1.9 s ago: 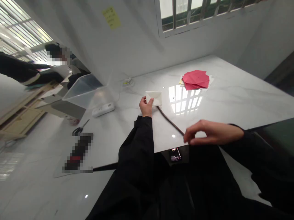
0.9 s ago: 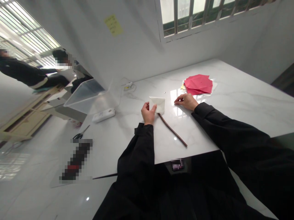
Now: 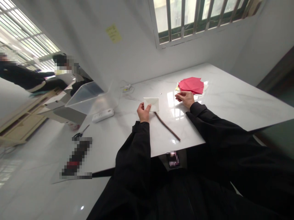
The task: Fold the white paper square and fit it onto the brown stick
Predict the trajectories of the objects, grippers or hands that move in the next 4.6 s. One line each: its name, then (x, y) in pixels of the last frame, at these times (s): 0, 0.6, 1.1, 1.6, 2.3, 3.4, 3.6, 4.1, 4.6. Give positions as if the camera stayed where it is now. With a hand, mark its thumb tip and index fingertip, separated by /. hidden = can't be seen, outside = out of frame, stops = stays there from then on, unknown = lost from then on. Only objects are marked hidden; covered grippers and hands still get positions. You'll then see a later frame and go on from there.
white folded paper: (152, 105) (158, 104) (159, 107) (159, 106) (160, 105) (160, 105) (160, 106) stops
small metal thumbtack: (176, 97) (174, 96) (165, 103) hidden hidden hidden hidden (167, 120) (184, 133)
left hand: (151, 104)/(147, 103) (157, 104)/(153, 104) (158, 106)/(155, 106) (160, 106)/(159, 104) (162, 105)/(161, 104) (161, 106)/(160, 105) (161, 106)/(160, 105) (160, 106)/(158, 105) (156, 104)/(154, 105)
right hand: (174, 95)/(176, 96) (173, 94)/(175, 95) (165, 104)/(165, 103) (162, 107)/(162, 106) (161, 106)/(163, 107) (161, 107)/(162, 107) (162, 108)/(162, 107) (163, 108)/(162, 108) (177, 117)/(178, 119)

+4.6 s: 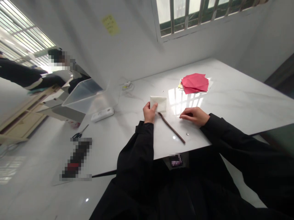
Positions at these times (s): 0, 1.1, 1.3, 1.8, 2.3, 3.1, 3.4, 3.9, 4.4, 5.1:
small metal thumbtack: (187, 134) (186, 135) (183, 129) (174, 96) hidden hidden hidden hidden hidden hidden
small metal thumbtack: (163, 91) (163, 91) (163, 91) (163, 91) (161, 93) (166, 100) (166, 99) (161, 100) hidden hidden
left hand: (158, 103)/(156, 103) (158, 104)/(156, 103) (157, 103)/(155, 103) (151, 103)/(149, 103) (152, 104)/(151, 104) (153, 104)/(152, 104) (154, 104)/(153, 104) (156, 104)/(153, 104) (159, 104)/(156, 104) (160, 104)/(157, 103)
right hand: (181, 117)/(181, 118) (188, 136)/(186, 136) (184, 130)/(184, 130) (173, 95)/(175, 94) (164, 92)/(164, 92) (167, 99)/(169, 101) (166, 100)/(168, 99) (162, 100)/(163, 99) (159, 107)/(159, 106) (159, 105)/(160, 105)

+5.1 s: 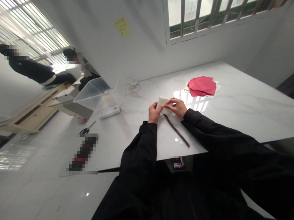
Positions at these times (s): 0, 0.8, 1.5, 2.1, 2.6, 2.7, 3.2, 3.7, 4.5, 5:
white folded paper: (164, 105) (166, 105) (171, 102) (170, 110) (175, 103) (175, 103) (175, 101) (177, 104) (175, 104) (178, 104)
brown stick: (176, 131) (176, 131) (176, 129) (157, 133) (159, 132) (157, 130) (162, 132) (166, 133) stops
left hand: (166, 104)/(163, 104) (166, 105)/(163, 104) (161, 107)/(159, 104) (163, 108)/(161, 101) (163, 107)/(167, 103) (163, 106)/(165, 103) (168, 108)/(167, 101) (174, 114)/(172, 102) (176, 115)/(175, 103) (175, 114)/(174, 102)
right hand: (164, 105)/(165, 106) (165, 105)/(166, 100) (171, 104)/(171, 99) (171, 110)/(171, 107) (175, 102)/(171, 102) (175, 103)/(171, 102) (175, 102)/(172, 101) (175, 104)/(179, 104) stops

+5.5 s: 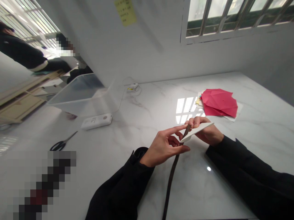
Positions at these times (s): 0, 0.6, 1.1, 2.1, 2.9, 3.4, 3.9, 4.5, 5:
white folded paper: (196, 131) (192, 129) (187, 126) (182, 121) (169, 114) (169, 114) (171, 115) (176, 121) (180, 120)
brown stick: (172, 172) (172, 172) (172, 171) (169, 172) (165, 166) (165, 165) (165, 166) (160, 163) (159, 165)
small metal thumbtack: hidden hidden hidden hidden (170, 114) (170, 114) (172, 115) (177, 119) (180, 120)
left hand: (193, 151)/(189, 125) (192, 150)/(189, 126) (191, 145)/(185, 134) (183, 144)/(179, 130) (170, 136)/(164, 123) (171, 136)/(165, 124) (171, 137)/(167, 124) (173, 138)/(169, 125) (174, 139)/(171, 126)
right hand: (193, 131)/(196, 129) (192, 130)/(195, 129) (187, 127)/(184, 122) (184, 122)/(182, 114) (183, 121)/(184, 131) unknown

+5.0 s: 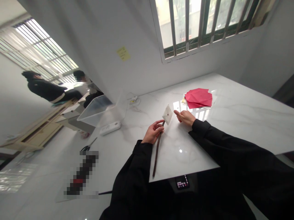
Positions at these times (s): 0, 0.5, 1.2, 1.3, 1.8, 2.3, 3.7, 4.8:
white folded paper: (168, 114) (167, 113) (150, 110) (150, 111) (150, 115) (150, 119) (154, 119) (158, 116)
brown stick: (157, 149) (157, 149) (170, 139) (171, 138) (173, 137) (175, 139) (175, 150) (174, 137)
small metal thumbtack: (168, 114) (167, 113) (151, 110) (151, 111) (152, 116) (151, 118) (155, 119) (157, 112)
left hand: (164, 128)/(164, 121) (163, 127)/(163, 120) (160, 122)/(156, 120) (161, 122)/(157, 120) (151, 119)/(150, 118) (152, 120)/(149, 118) (155, 119)/(154, 117) (156, 120)/(153, 118)
right hand: (173, 111)/(180, 123) (173, 111)/(175, 118) (163, 129)/(166, 132) (163, 133)/(167, 135) (167, 138)/(171, 141) (168, 140)/(170, 142) (159, 120)/(160, 118) (164, 116)/(164, 113)

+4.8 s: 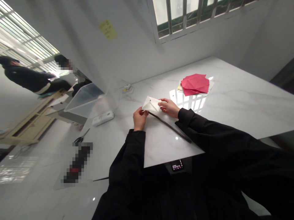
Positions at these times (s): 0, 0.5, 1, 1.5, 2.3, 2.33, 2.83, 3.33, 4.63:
white folded paper: (152, 105) (154, 107) (149, 107) (146, 106) (149, 107) (148, 107) (154, 108) (151, 107) (178, 80)
small metal thumbtack: (150, 101) (152, 126) (155, 158) hidden hidden hidden hidden hidden hidden
left hand: (149, 109)/(146, 107) (149, 108)/(148, 105) (147, 108)/(143, 105) (142, 109)/(136, 104) (150, 109)/(141, 101) (150, 109)/(141, 101) (146, 106)/(142, 101) (146, 107)/(135, 100) (150, 110)/(150, 106)
right hand: (157, 105)/(158, 101) (157, 104)/(156, 100) (156, 105)/(156, 102) (146, 133)/(151, 134) (156, 112)/(157, 95) (155, 112)/(157, 95) (162, 105)/(160, 94) (163, 107)/(156, 101) (198, 68)/(192, 71)

